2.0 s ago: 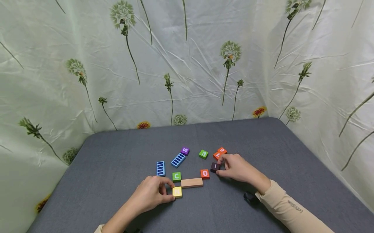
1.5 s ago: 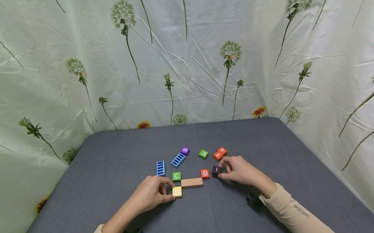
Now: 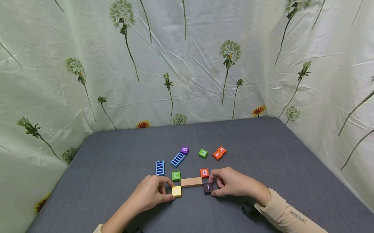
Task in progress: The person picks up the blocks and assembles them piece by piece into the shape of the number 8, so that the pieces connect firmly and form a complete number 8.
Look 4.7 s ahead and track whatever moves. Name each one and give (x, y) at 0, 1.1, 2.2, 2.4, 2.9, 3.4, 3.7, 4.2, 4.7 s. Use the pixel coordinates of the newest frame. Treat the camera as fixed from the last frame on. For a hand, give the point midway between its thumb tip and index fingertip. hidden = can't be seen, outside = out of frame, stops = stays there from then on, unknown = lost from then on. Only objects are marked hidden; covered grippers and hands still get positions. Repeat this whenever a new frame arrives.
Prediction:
left hand: (172, 196) (172, 196) (173, 196) (173, 195) (169, 180) (181, 162) (184, 162) (179, 159) (178, 154)

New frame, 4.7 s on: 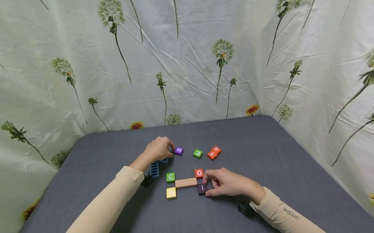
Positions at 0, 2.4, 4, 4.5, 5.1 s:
purple number 8 tile: (179, 151) (174, 167) stops
left hand: (172, 155) (171, 168) stops

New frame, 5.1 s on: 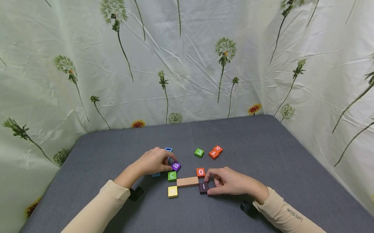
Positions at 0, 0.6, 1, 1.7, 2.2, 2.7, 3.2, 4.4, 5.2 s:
green number 3 tile: (199, 153) (199, 153) (199, 153) (199, 153) (199, 153) (199, 153) (199, 152) (196, 155) (196, 159)

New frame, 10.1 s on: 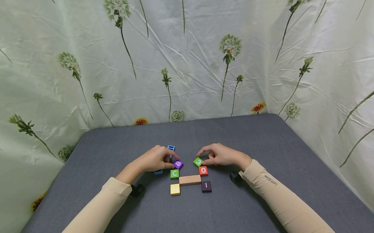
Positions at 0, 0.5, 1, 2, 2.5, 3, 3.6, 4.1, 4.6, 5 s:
blue ladder-patterned block: (171, 151) (171, 151) (171, 151) (171, 151) (169, 152) (169, 152) (171, 152) (178, 150) (184, 150) (186, 151)

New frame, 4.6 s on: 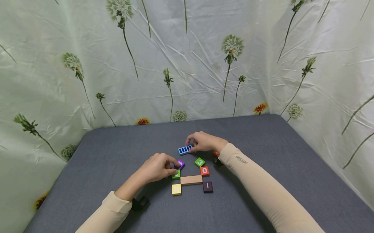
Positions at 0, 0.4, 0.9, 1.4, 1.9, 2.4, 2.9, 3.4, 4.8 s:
blue ladder-patterned block: (185, 150) (187, 151) (188, 151) (188, 152) (188, 155) stops
right hand: (186, 150) (188, 152) (190, 152) (190, 153) (191, 156) (189, 156) (190, 158) (190, 158) (199, 153)

